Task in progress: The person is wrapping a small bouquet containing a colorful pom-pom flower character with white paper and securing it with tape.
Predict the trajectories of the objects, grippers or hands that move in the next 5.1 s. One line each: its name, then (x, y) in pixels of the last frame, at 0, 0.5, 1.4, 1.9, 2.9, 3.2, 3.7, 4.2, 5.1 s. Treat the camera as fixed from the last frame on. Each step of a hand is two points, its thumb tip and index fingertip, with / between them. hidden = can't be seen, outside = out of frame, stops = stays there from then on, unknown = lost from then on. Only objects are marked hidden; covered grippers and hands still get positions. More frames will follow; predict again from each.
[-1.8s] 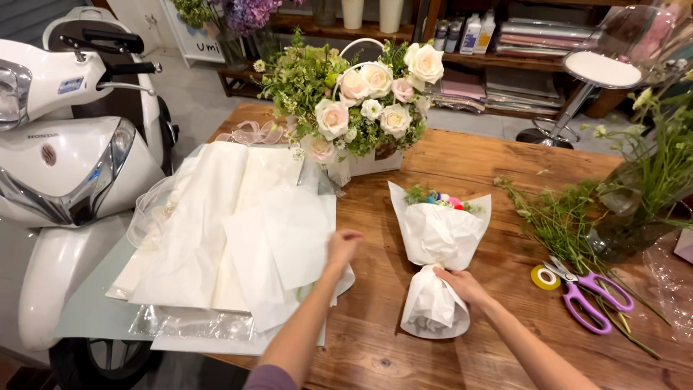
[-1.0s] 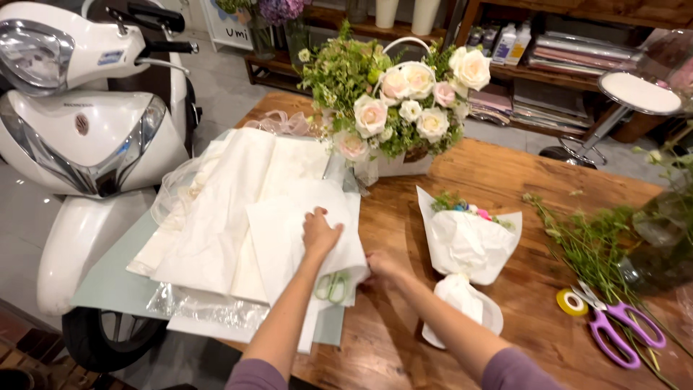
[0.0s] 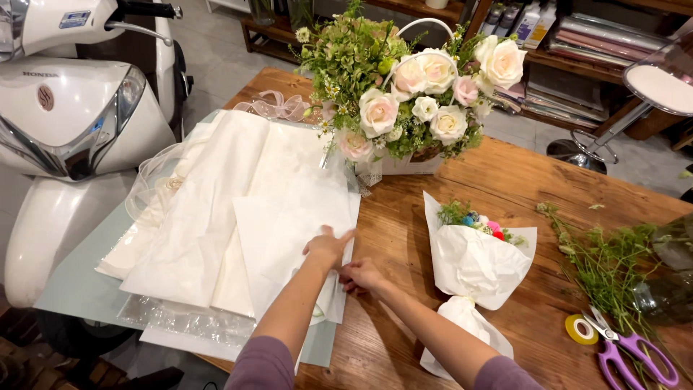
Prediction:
pom-pom flower bouquet in white wrap: (476, 273) (476, 273) (476, 273) (476, 273) (494, 255) (492, 261) (492, 252) (479, 278) (483, 280)
white wrapping paper sheet: (342, 265) (344, 280) (412, 294) (394, 277) (403, 293) (415, 301) (425, 308) (431, 310) (458, 302)
left hand: (340, 273)/(353, 231) (327, 254)/(342, 225) (377, 269)/(353, 263) (368, 267)/(353, 259) (376, 276)/(375, 268) (404, 279)/(402, 276) (431, 274)/(428, 266) (434, 277)/(433, 276) (471, 306)/(462, 286)
right hand: (339, 271)/(338, 272) (367, 258)/(366, 265) (456, 299)/(446, 289) (522, 306)/(519, 316) (507, 304)/(493, 296) (505, 314)/(490, 302) (497, 291)/(481, 284) (482, 316)/(473, 310) (485, 319)/(478, 312)

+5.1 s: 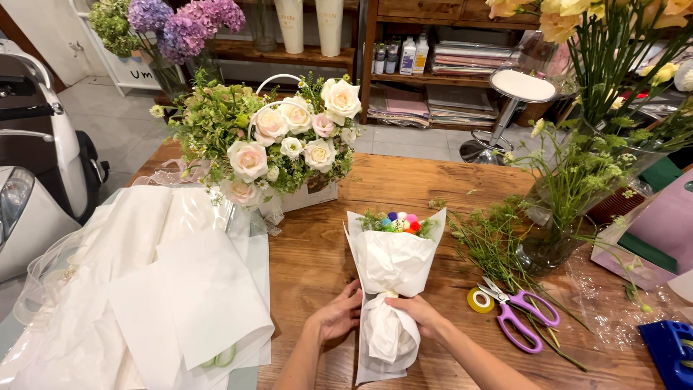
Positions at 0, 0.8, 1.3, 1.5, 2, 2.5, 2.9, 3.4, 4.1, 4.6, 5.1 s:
pom-pom flower bouquet in white wrap: (394, 271) (405, 241) (414, 233) (414, 228) (420, 222) (415, 223) (405, 214) (415, 218) (398, 214) (419, 214) (425, 216)
white wrapping paper sheet: (358, 292) (370, 265) (373, 257) (373, 252) (380, 254) (375, 246) (369, 235) (376, 243) (367, 242) (382, 238) (391, 241)
left hand: (363, 291)/(365, 279) (387, 287)/(368, 259) (390, 267)/(369, 244) (389, 260)/(365, 242) (398, 290)/(381, 250) (403, 262)/(380, 241) (384, 248)/(372, 236) (392, 282)/(386, 244) (420, 267)/(386, 241) (426, 261)/(409, 245) (415, 279)/(401, 246)
right hand: (384, 301)/(382, 297) (385, 285)/(386, 269) (389, 277)/(390, 262) (387, 269)/(388, 258) (388, 260)/(395, 244) (392, 265)/(397, 247) (387, 266)/(385, 252) (394, 259)/(403, 235) (396, 263)/(399, 237) (383, 281)/(384, 258) (391, 264)/(398, 249)

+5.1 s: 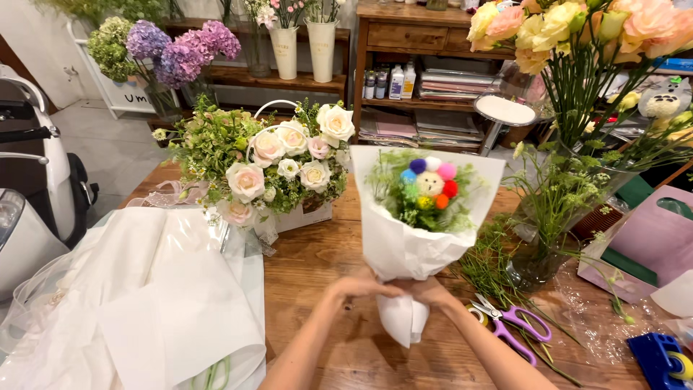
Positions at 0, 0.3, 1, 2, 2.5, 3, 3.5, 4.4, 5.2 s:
pom-pom flower bouquet in white wrap: (417, 233) (420, 243) (430, 235) (392, 218) (377, 212) (362, 215) (241, 208) (173, 274) (267, 237)
white wrapping paper sheet: (384, 258) (388, 265) (396, 259) (368, 247) (351, 241) (338, 239) (226, 239) (159, 300) (244, 256)
white wrapping paper sheet: hidden hidden hidden hidden hidden hidden hidden (256, 289) (388, 293)
left hand: (409, 294)/(394, 262) (358, 208)/(353, 212) (358, 252)/(357, 231) (413, 271)/(389, 250) (405, 252)/(374, 245) (391, 247)/(359, 246) (281, 241)/(258, 238) (214, 285)/(215, 295) (300, 273)/(299, 274)
right hand: (385, 281)/(392, 266) (404, 285)/(410, 260) (395, 281)/(412, 258) (387, 279)/(388, 259) (388, 265)/(384, 250) (374, 266)/(373, 249) (318, 288)/(320, 283) (254, 294)/(258, 297) (410, 295)/(415, 298)

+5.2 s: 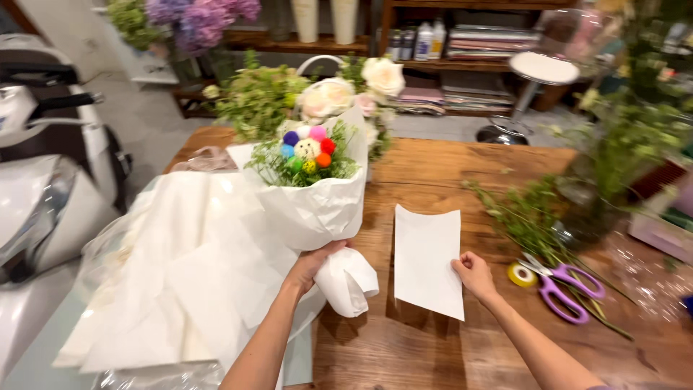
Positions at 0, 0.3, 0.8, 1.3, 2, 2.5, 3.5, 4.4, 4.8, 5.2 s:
pom-pom flower bouquet in white wrap: (316, 204) (422, 211) (438, 216) (397, 224) (407, 232) (398, 230) (451, 237) (431, 253) (425, 245) (421, 221)
white wrapping paper sheet: (295, 222) (395, 224) (415, 227) (374, 235) (385, 237) (375, 236) (426, 243) (409, 256) (404, 251) (400, 234)
white wrapping paper sheet: (429, 260) (480, 262) (489, 276) (449, 265) (469, 282) (471, 279) (467, 308) (480, 309) (479, 294) (482, 267)
left hand: (353, 239)/(348, 240) (450, 257)/(440, 254) (464, 255)/(459, 254) (421, 257)/(421, 258) (418, 268)/(405, 262) (419, 263)/(398, 266) (464, 278)/(456, 278) (452, 287)/(449, 288) (451, 280)/(448, 282) (452, 255)/(435, 254)
right hand: (452, 262)/(456, 265) (508, 270)/(513, 270) (477, 259)/(477, 257) (454, 267)/(455, 254) (475, 297)/(435, 266) (471, 306)/(443, 279) (466, 271)/(460, 272) (480, 270)/(481, 270) (478, 263)/(474, 257) (487, 247)/(496, 250)

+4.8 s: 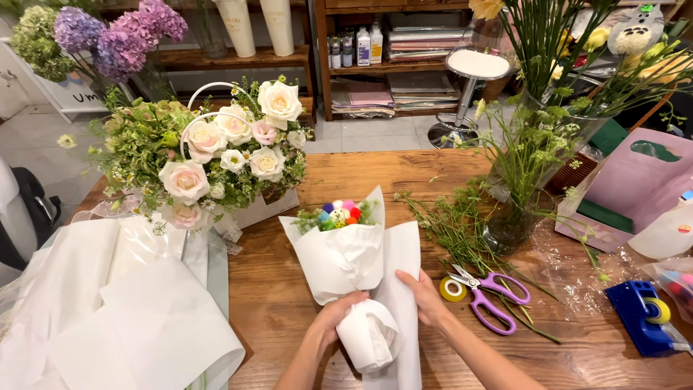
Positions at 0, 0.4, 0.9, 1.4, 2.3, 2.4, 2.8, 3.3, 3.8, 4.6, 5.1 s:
pom-pom flower bouquet in white wrap: (342, 262) (334, 238) (334, 226) (332, 221) (344, 212) (343, 213) (356, 265) (366, 268) (365, 272) (371, 280) (363, 278)
white wrapping paper sheet: (321, 271) (313, 254) (312, 246) (310, 237) (319, 229) (319, 230) (335, 274) (343, 277) (346, 275) (357, 278) (346, 278)
white wrapping paper sheet: (402, 303) (397, 278) (393, 262) (389, 258) (395, 255) (395, 256) (396, 301) (397, 309) (401, 303) (405, 314) (404, 319)
left hand: (368, 295)/(369, 297) (364, 271)/(355, 269) (363, 263)/(355, 260) (365, 258)/(362, 255) (379, 252)/(369, 247) (381, 250)/(372, 247) (380, 301)/(381, 298) (385, 311)/(383, 309) (380, 311)/(373, 313) (381, 321)/(376, 315) (381, 314)/(378, 318)
right hand: (397, 272)/(397, 266) (400, 257)/(409, 258) (390, 241)/(400, 251) (403, 229)/(382, 220) (385, 247)/(391, 215) (383, 250)/(390, 217) (385, 306)/(387, 274) (383, 305)/(394, 280) (432, 250)/(415, 257) (415, 270)/(419, 267) (401, 293)/(382, 295)

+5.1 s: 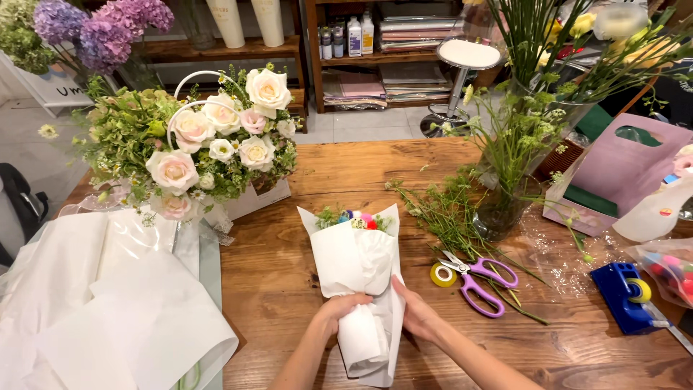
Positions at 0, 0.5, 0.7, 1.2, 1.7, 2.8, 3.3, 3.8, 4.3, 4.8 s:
pom-pom flower bouquet in white wrap: (355, 265) (365, 264) (367, 263) (366, 256) (368, 240) (387, 226) (385, 226) (425, 200) stops
white wrapping paper sheet: (338, 265) (344, 267) (345, 266) (343, 261) (344, 249) (355, 241) (355, 240) hidden hidden hidden
white wrapping paper sheet: (395, 303) (390, 304) (392, 301) (394, 297) (390, 287) (405, 275) (406, 272) (423, 247) stops
left hand: (373, 299)/(370, 303) (379, 302)/(378, 302) (381, 294)/(378, 304) (377, 289)/(378, 302) (382, 288)/(377, 283) (392, 291)/(378, 281) (405, 296)/(394, 295) (368, 211)/(363, 211) (430, 229)/(422, 226) (418, 217)/(414, 218)
right hand: (391, 278)/(373, 281) (377, 296)/(369, 297) (375, 305)/(373, 295) (376, 294)/(373, 285) (378, 282)/(380, 268) (378, 294)/(378, 278) (378, 288)/(375, 272) (392, 246)/(412, 239) (392, 251)/(403, 232) (391, 249)/(401, 231)

